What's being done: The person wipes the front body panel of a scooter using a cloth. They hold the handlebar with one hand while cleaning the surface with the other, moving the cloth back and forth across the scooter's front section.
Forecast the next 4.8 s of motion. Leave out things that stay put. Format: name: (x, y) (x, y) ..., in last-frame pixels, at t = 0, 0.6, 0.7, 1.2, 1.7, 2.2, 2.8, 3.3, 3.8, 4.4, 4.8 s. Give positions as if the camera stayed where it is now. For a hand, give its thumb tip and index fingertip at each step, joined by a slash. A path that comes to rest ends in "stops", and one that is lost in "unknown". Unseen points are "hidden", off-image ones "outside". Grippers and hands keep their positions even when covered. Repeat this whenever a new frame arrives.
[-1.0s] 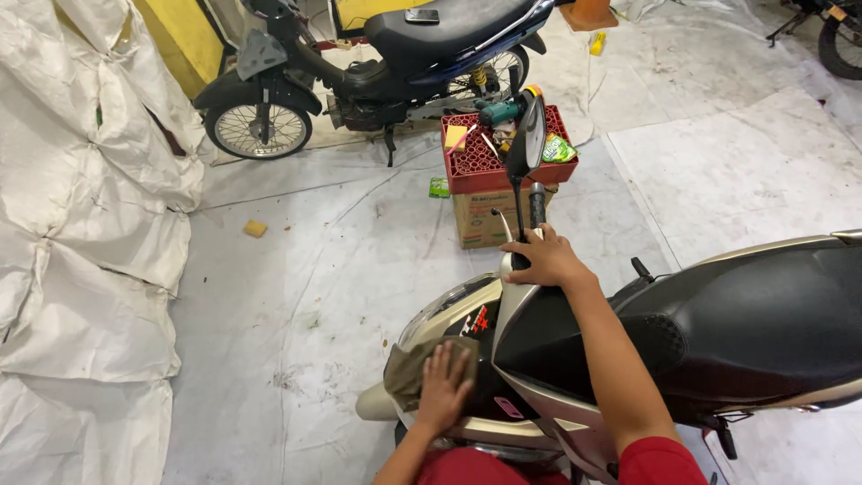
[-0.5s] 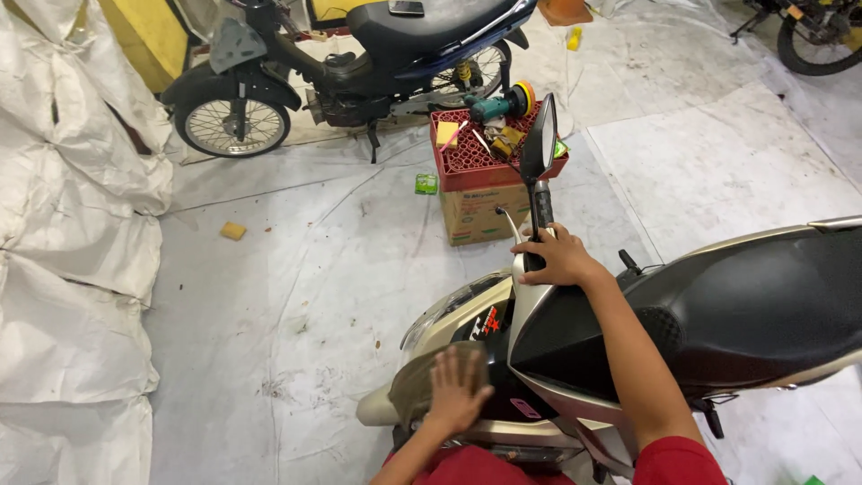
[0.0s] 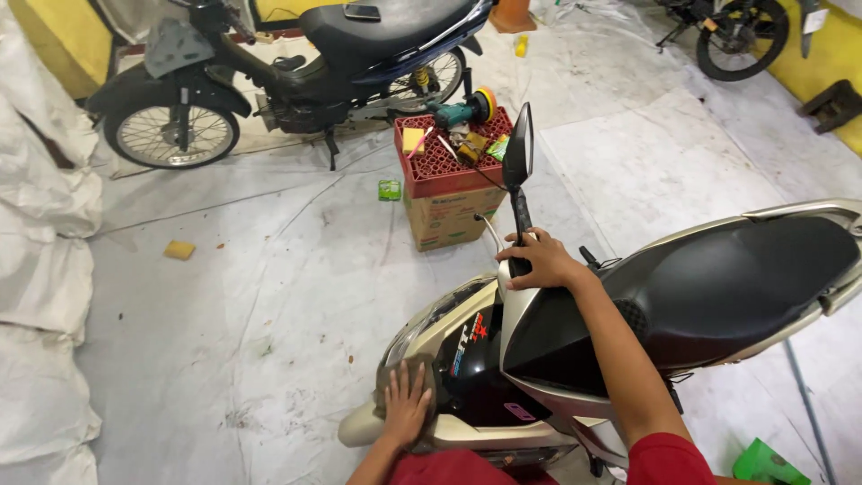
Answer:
olive-brown cloth: (407, 395) (421, 368) (413, 374) (434, 366) (424, 380) (411, 392) (414, 394) (431, 370) (419, 382) (415, 381) (439, 375)
left hand: (435, 389)/(428, 360) (461, 364)/(458, 333) (450, 365)/(443, 336) (506, 388)/(501, 355) (475, 365)/(452, 339) (438, 367)/(415, 349) (440, 383)/(431, 353) (484, 388)/(488, 357) (455, 382)/(450, 350) (439, 362)/(429, 337) (502, 367)/(489, 336)

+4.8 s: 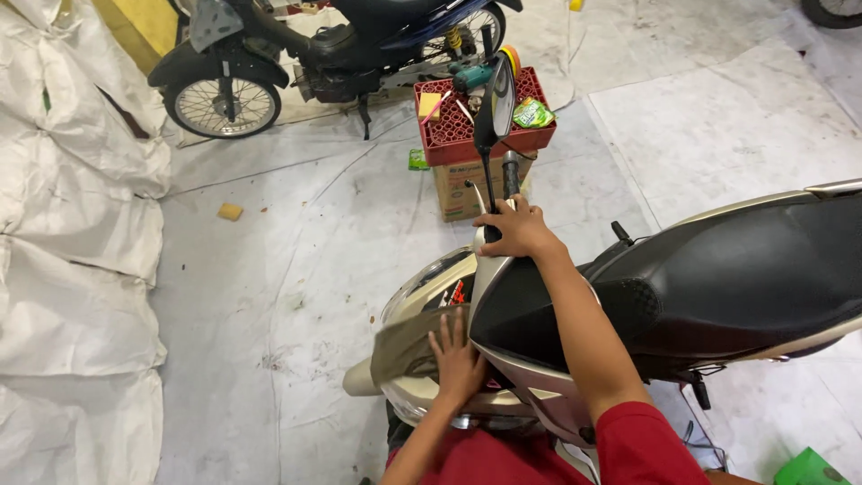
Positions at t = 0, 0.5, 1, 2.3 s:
olive-brown cloth: (420, 346) (401, 358) (418, 349) (420, 343)
left hand: (483, 344)/(473, 313) (416, 339)/(399, 322) (462, 355)/(461, 327) (474, 369)/(478, 345)

